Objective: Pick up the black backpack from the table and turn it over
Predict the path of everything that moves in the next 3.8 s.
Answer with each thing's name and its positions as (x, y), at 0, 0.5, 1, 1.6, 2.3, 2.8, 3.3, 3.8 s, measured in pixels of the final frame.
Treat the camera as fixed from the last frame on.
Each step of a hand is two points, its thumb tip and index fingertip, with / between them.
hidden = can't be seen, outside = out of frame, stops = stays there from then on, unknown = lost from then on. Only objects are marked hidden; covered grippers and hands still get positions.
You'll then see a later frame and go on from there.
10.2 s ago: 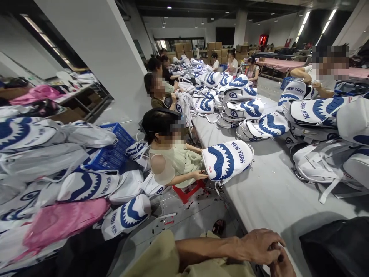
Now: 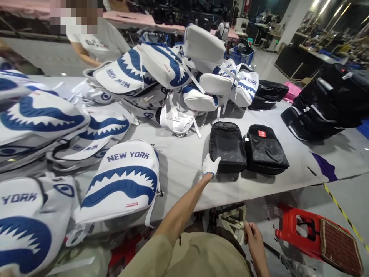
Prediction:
black backpack: (227, 146) (225, 148) (213, 187) (213, 195) (215, 200) (214, 202) (217, 173) (213, 184)
left hand: (220, 158)/(209, 154) (221, 158)/(213, 158) (202, 201)/(198, 197) (193, 207)/(191, 203) (192, 197)/(191, 196) (202, 198)/(197, 191) (195, 193)/(185, 177) (194, 194)/(184, 179)
right hand: (245, 221)/(246, 234) (232, 239)/(233, 253) (235, 196)/(238, 196) (227, 183)/(233, 184) (230, 190)/(236, 189) (228, 191)/(231, 189) (236, 190)/(236, 181) (239, 174)/(242, 156)

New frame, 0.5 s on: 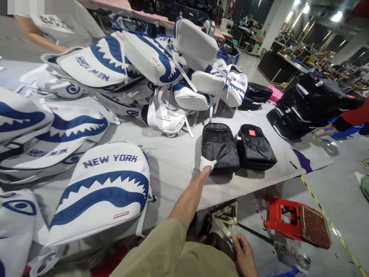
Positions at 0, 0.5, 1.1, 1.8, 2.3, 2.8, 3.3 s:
black backpack: (220, 147) (210, 186) (210, 194) (212, 199) (212, 200) (216, 171) (216, 182)
left hand: (216, 157)/(208, 157) (199, 201)/(194, 197) (191, 208)/(188, 205) (189, 198)/(188, 198) (201, 198)/(194, 192) (196, 194)/(184, 178) (195, 194)/(184, 180)
right hand: (234, 233)/(235, 247) (233, 193)/(235, 193) (223, 181)/(228, 181) (226, 187)/(231, 186) (225, 188)/(227, 186) (236, 187)/(234, 177) (242, 170)/(242, 154)

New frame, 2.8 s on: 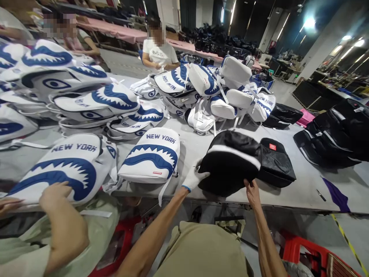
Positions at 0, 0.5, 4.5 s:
black backpack: (229, 162) (227, 166) (226, 171)
right hand: (244, 179)/(244, 175) (250, 157)/(254, 148) (235, 178)/(237, 168)

